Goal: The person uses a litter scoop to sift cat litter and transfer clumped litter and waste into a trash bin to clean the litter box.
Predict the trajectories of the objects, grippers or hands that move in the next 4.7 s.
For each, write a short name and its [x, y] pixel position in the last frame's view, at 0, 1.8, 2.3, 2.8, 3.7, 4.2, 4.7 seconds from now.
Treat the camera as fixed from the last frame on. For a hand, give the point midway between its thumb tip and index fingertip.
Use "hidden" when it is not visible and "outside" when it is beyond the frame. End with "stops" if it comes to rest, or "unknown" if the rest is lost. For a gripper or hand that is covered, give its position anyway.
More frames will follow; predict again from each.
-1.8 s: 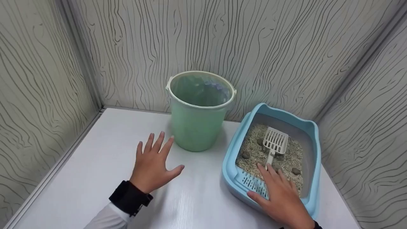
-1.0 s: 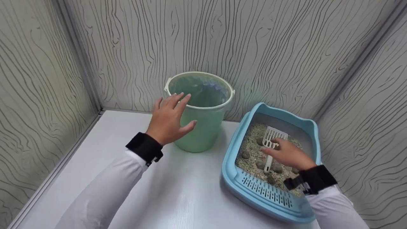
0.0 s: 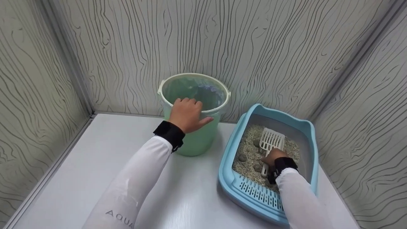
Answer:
white slotted litter scoop: [272, 140] hidden hidden [271, 147] [276, 129] stops
gray litter clump: [276, 157] [276, 157] [276, 147] [275, 141] [276, 129] [274, 129] [274, 132]

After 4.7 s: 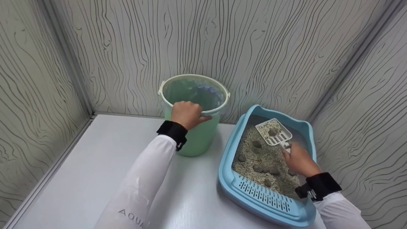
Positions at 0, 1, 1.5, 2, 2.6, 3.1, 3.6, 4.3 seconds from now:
white slotted litter scoop: [273, 132] [272, 138] [272, 135] [270, 138] [273, 135] [272, 134] [267, 141] [272, 134]
gray litter clump: [273, 132] [272, 138] [272, 134] [269, 139] [273, 135] [273, 134] [267, 143] [272, 133]

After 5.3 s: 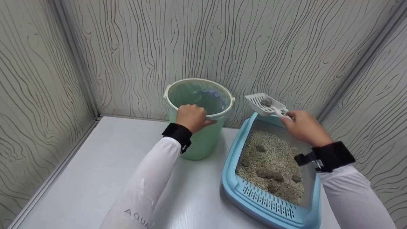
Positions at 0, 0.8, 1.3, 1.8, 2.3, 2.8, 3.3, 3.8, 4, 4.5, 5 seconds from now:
white slotted litter scoop: [265, 104] [213, 94] [208, 95] [211, 92] [218, 89] [234, 94] [256, 114] [272, 131] [277, 140] [278, 161] [275, 160]
gray litter clump: [266, 102] [214, 93] hidden hidden hidden hidden hidden hidden hidden hidden hidden
right hand: [284, 126] [233, 107] [231, 106] [232, 107] [237, 109] [253, 120] [275, 142] [293, 155] [300, 164] [301, 175] [293, 170]

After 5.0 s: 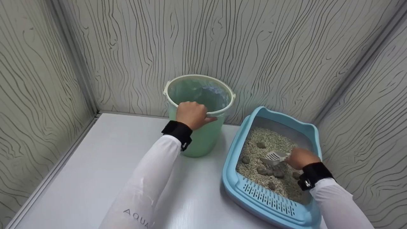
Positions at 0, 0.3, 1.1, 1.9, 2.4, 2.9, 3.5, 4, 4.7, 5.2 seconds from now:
white slotted litter scoop: [275, 158] [273, 154] [266, 147] [263, 144] [278, 138] [280, 134] [281, 132] [278, 135] [274, 139] [278, 136]
gray litter clump: [261, 145] [261, 145] [260, 142] [263, 139] [277, 138] [280, 133] [280, 131] [276, 135] [274, 138] [279, 134]
right hand: [294, 168] [290, 166] [280, 156] [281, 157] [297, 161] [298, 159] stops

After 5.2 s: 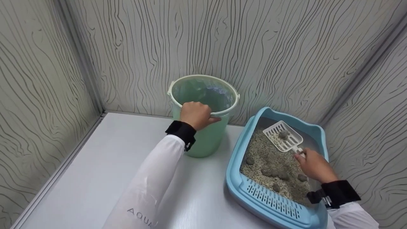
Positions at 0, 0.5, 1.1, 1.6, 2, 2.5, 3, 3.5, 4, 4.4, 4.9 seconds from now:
gray litter clump: [284, 135] [278, 138] [281, 137] [281, 138] [281, 137] [278, 141] [276, 140] [279, 139] [280, 138] [280, 135] [277, 132]

